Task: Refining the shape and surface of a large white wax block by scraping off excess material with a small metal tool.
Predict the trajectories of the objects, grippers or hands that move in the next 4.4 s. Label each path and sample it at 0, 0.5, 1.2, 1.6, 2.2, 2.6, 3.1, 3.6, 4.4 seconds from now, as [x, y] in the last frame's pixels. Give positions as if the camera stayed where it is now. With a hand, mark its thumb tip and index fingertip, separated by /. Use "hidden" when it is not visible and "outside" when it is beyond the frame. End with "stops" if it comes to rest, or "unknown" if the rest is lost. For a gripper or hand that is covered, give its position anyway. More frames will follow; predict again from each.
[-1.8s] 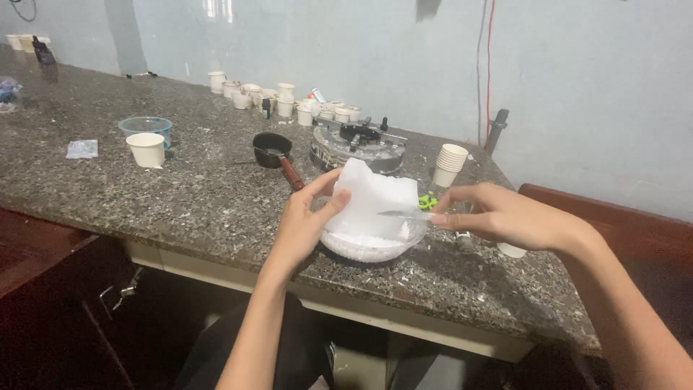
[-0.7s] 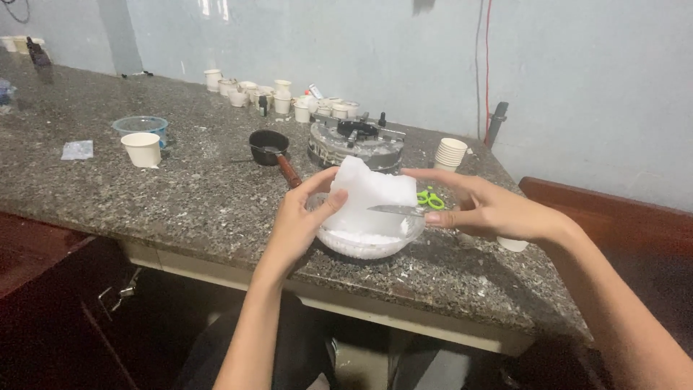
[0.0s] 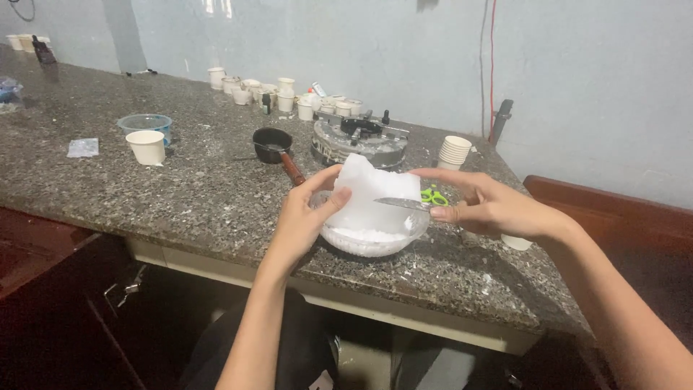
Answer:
metal knife with yellow handle: [415, 205] [416, 207] [414, 207] [414, 205] [413, 200] [412, 197] [413, 195] [410, 190] [408, 183]
right hand: [430, 213]/[411, 179] [435, 216]/[414, 178] [430, 218]/[407, 178] [436, 216]/[412, 184] [436, 212]/[411, 185] [433, 208]/[411, 186] [434, 206]/[414, 187] [430, 200]/[412, 184] [424, 192]/[411, 182]

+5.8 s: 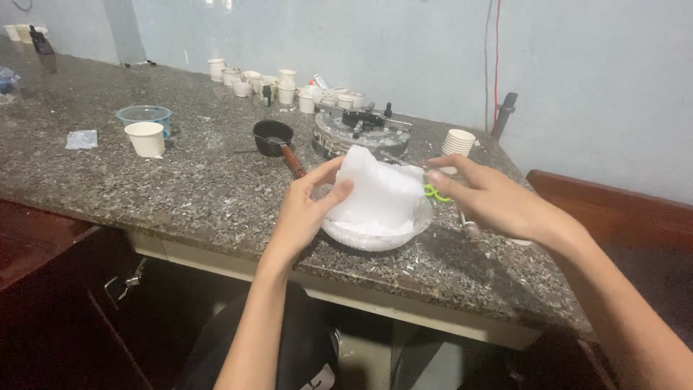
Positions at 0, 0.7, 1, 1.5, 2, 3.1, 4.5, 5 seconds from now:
metal knife with yellow handle: [414, 167] [426, 192] [426, 194] [423, 197] [422, 193] [424, 205] [425, 200] [422, 195]
right hand: [428, 176]/[433, 167] [447, 207]/[415, 164] [444, 210]/[411, 165] [442, 209]/[412, 167] [442, 207]/[412, 170] [447, 216]/[416, 166] [446, 213]/[412, 177] [443, 210]/[412, 177]

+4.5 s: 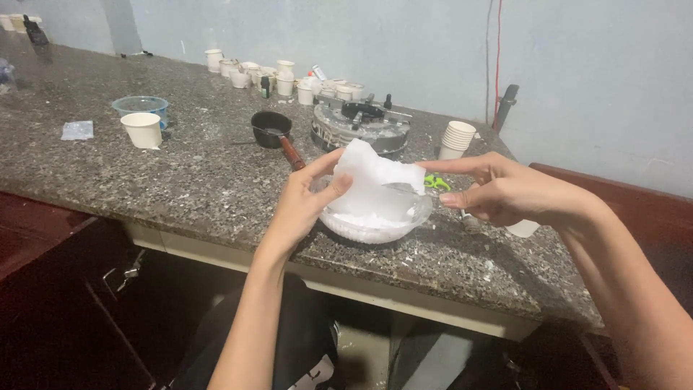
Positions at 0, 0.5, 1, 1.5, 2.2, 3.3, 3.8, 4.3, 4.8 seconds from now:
metal knife with yellow handle: [424, 192] [422, 187] [419, 181] [417, 172] [423, 158] [427, 187] [424, 169] [413, 172] [412, 170]
right hand: [445, 205]/[412, 169] [443, 202]/[412, 169] [440, 198]/[410, 170] [436, 187]/[418, 167] [431, 171]/[428, 137] [432, 199]/[436, 188] [445, 178]/[418, 165] [431, 185]/[409, 160] [429, 183]/[415, 171]

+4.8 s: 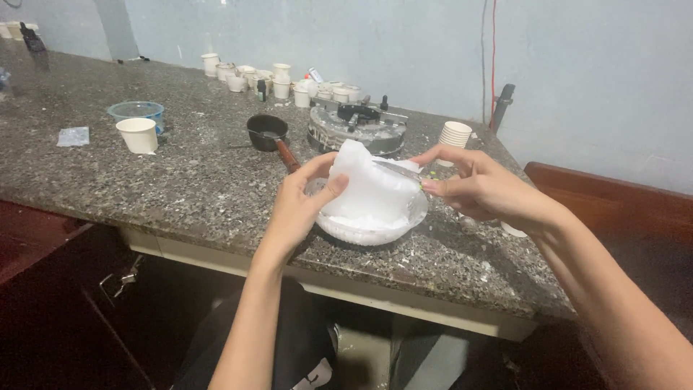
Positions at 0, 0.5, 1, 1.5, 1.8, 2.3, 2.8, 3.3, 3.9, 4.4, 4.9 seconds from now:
metal knife with yellow handle: [408, 172] [407, 169] [404, 166] [400, 160] [401, 161] [405, 168] [406, 164] [413, 165] [418, 160] [415, 198] [415, 195]
right hand: [425, 185]/[411, 173] [420, 183]/[411, 175] [422, 180]/[414, 175] [415, 176]/[410, 171] [417, 177]/[412, 173] [420, 180]/[413, 176] [418, 177]/[416, 166] [426, 196]/[415, 151] [441, 164]/[425, 171] [434, 206]/[406, 162] [432, 199]/[411, 163]

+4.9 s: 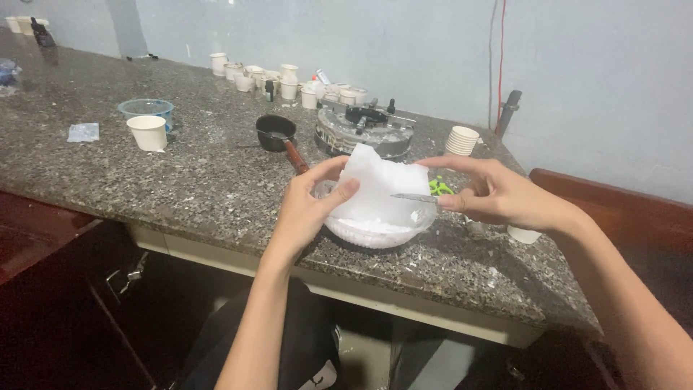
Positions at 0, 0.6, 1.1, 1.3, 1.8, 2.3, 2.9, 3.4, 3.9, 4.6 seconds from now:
metal knife with yellow handle: [423, 198] [423, 198] [421, 196] [419, 196] [417, 194] [417, 182] [421, 172] [424, 164] [419, 194] [419, 197]
right hand: [441, 203]/[420, 166] [440, 202]/[419, 166] [435, 203]/[413, 161] [436, 203]/[416, 163] [434, 200]/[417, 170] [435, 193]/[421, 170] [432, 186]/[424, 157] [426, 179]/[423, 133] [434, 205]/[417, 169] [434, 207]/[415, 165]

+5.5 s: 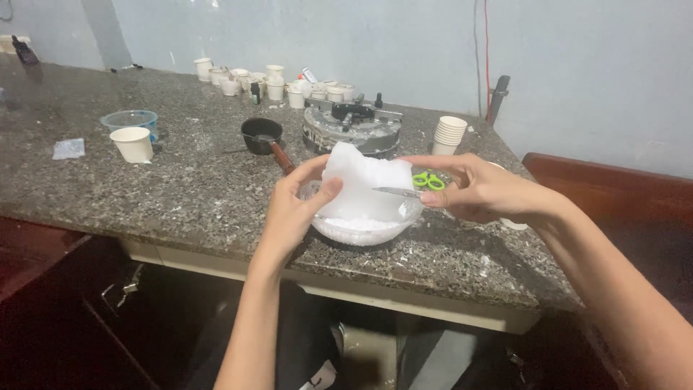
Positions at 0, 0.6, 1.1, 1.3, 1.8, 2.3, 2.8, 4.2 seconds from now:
metal knife with yellow handle: [407, 193] [393, 185] [391, 184] [388, 183] [386, 181] [390, 180] [392, 182] [403, 169]
left hand: [349, 178]/[337, 155] [343, 178]/[329, 155] [340, 180]/[326, 151] [338, 178]/[325, 150] [336, 175]/[325, 148] [340, 176]/[332, 151] stops
right hand: [418, 201]/[396, 160] [408, 192]/[393, 163] [407, 193]/[392, 168] [405, 192]/[390, 170] [401, 190]/[391, 167] [404, 191]/[397, 168] [387, 186]/[396, 158] [411, 184]/[409, 161]

